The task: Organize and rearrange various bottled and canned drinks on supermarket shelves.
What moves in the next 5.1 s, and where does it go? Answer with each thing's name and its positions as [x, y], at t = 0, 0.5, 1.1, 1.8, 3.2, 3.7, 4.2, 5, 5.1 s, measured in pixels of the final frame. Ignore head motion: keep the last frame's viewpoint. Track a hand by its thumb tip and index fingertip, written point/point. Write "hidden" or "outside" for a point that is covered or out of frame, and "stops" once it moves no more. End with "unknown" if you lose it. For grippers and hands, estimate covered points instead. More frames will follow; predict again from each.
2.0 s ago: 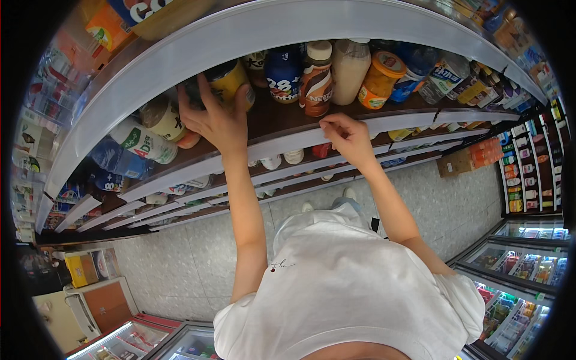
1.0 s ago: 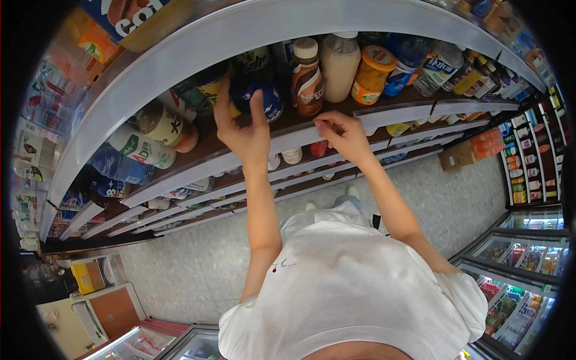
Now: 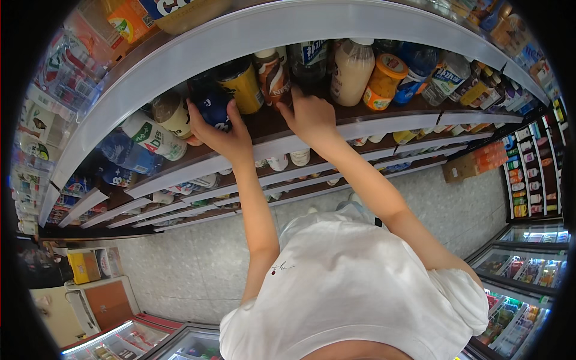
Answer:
brown Nescafe bottle: [273, 76] [288, 71] stops
beige milk drink bottle with white cap: [352, 71] [352, 71] [353, 64] [256, 109] [259, 90] stops
brown Nescafe bottle: hidden hidden hidden [355, 54] [355, 54] [352, 54] [350, 54] [341, 68] [331, 85]
left hand: [232, 100]/[189, 103] [252, 108]/[215, 114] [378, 75]/[342, 43] [295, 111]/[225, 103] [293, 99]/[237, 100] [288, 99]/[236, 102] [288, 101]/[236, 104] [282, 111]/[243, 104] [281, 110]/[242, 103]
right hand: [281, 105]/[295, 95] [365, 85]/[372, 75] [385, 102]/[386, 98] [369, 106]/[367, 101] [290, 46]/[314, 23] [293, 54]/[303, 30] [330, 38]/[342, 27] [323, 60]/[340, 45] [314, 70]/[329, 50]

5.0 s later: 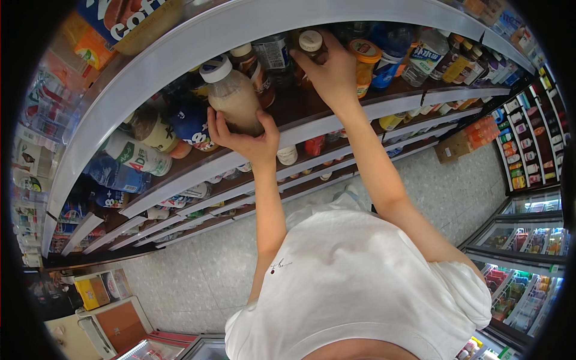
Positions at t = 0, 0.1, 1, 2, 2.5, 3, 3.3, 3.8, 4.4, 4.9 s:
brown Nescafe bottle: [310, 59] [301, 78] [276, 84] stops
orange fruit jar: [362, 66] [362, 66] [358, 68] [307, 54] stops
large blue sports drink bottle: [391, 56] [391, 56] [391, 56] [384, 54] [383, 57] [311, 67] stops
left hand: [258, 112]/[218, 111] [257, 111]/[216, 110] [272, 107]/[215, 112] [267, 111]/[216, 114] [263, 110]/[214, 114] [263, 108]/[214, 114] [264, 108]/[215, 114] [266, 107]/[216, 113] [262, 109]/[213, 115] [251, 113]/[203, 125]
right hand: [293, 54]/[309, 37] [284, 66]/[298, 43] [364, 75]/[384, 58] [377, 64]/[399, 56] [364, 69]/[390, 59] [303, 93]/[326, 66] [319, 81]/[337, 56] [343, 54]/[361, 42] [346, 67]/[359, 54] [390, 94]/[388, 87]

